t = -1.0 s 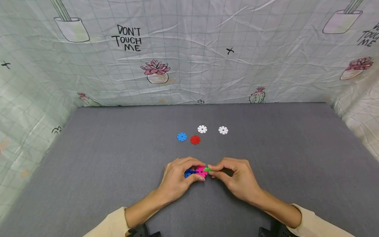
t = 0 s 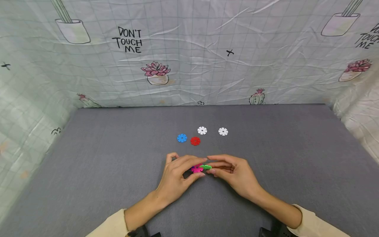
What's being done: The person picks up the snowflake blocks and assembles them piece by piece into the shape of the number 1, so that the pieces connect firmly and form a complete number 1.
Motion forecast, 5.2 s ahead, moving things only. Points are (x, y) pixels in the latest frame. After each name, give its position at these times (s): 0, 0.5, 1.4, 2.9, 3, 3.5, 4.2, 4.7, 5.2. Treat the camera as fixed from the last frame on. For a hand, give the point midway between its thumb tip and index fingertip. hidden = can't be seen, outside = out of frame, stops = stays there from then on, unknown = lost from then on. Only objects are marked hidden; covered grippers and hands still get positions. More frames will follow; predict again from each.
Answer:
white snowflake block: (223, 132) (223, 132) (223, 131) (226, 133) (226, 134) (218, 148) (215, 159) (214, 161) (213, 164)
right hand: (208, 165) (215, 149) (222, 132) (222, 133) (222, 134) (217, 146) (214, 158) (213, 161) (212, 164)

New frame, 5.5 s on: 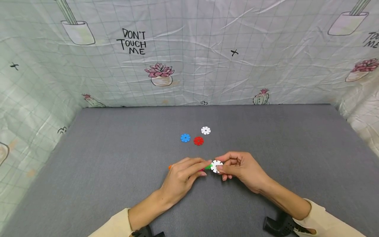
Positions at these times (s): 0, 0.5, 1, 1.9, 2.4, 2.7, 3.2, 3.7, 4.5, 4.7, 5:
multicolored snowflake block chain: (201, 170) (192, 168) (192, 170) (195, 169) (193, 170) stops
green snowflake block: (208, 167) (209, 168) (209, 169) (203, 166) (201, 166) stops
white snowflake block: (217, 167) (216, 168) (216, 169) (212, 165) (210, 166) (208, 166) stops
right hand: (215, 166) (215, 167) (214, 168) (213, 162) (212, 166) (211, 166) (212, 165) (213, 149) (198, 140) stops

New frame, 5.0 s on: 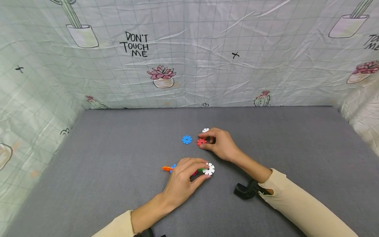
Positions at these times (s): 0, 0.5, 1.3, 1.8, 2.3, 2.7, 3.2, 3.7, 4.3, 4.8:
red snowflake block: (201, 142) (204, 143) (217, 152) (221, 162) (219, 166) (218, 168) (215, 169) (215, 168) stops
right hand: (198, 142) (202, 142) (216, 151) (221, 161) (218, 167) stops

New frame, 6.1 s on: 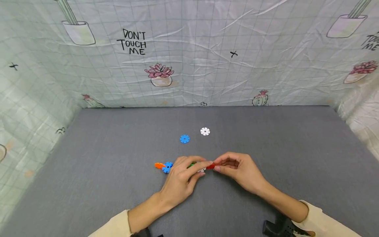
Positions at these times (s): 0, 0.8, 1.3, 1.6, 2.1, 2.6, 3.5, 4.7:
white snowflake block: (205, 132) (205, 132) (205, 132) (205, 131) (206, 131) (208, 133) (218, 154) (217, 167)
right hand: (214, 166) (211, 135) (206, 131) (204, 131) (203, 132) (205, 133) (216, 154) (214, 168)

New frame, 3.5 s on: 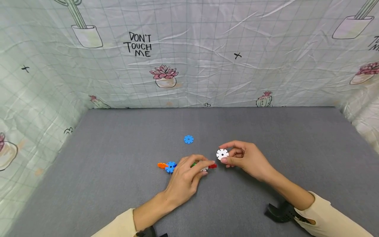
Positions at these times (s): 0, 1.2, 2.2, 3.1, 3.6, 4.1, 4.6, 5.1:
white snowflake block: (205, 169) (205, 171) hidden (202, 168) (199, 172) stops
red snowflake block: (213, 167) (213, 169) hidden (209, 166) (206, 169) stops
white snowflake block: (222, 155) (220, 167) (220, 167) (216, 166) (214, 169) stops
right hand: (220, 155) (218, 169) (217, 171) (217, 163) (216, 168) (215, 168) (216, 168) (217, 148)

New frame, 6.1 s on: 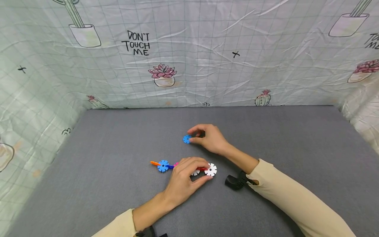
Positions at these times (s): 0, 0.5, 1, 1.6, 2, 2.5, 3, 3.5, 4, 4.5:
light blue snowflake block: (187, 140) (188, 140) (189, 139) (201, 136) (213, 140) (222, 156) (223, 167) (221, 168) (220, 168) (218, 169)
right hand: (187, 137) (185, 139) (186, 138) (199, 136) (210, 140) (221, 156) (223, 167) (221, 169) (219, 170) (219, 173)

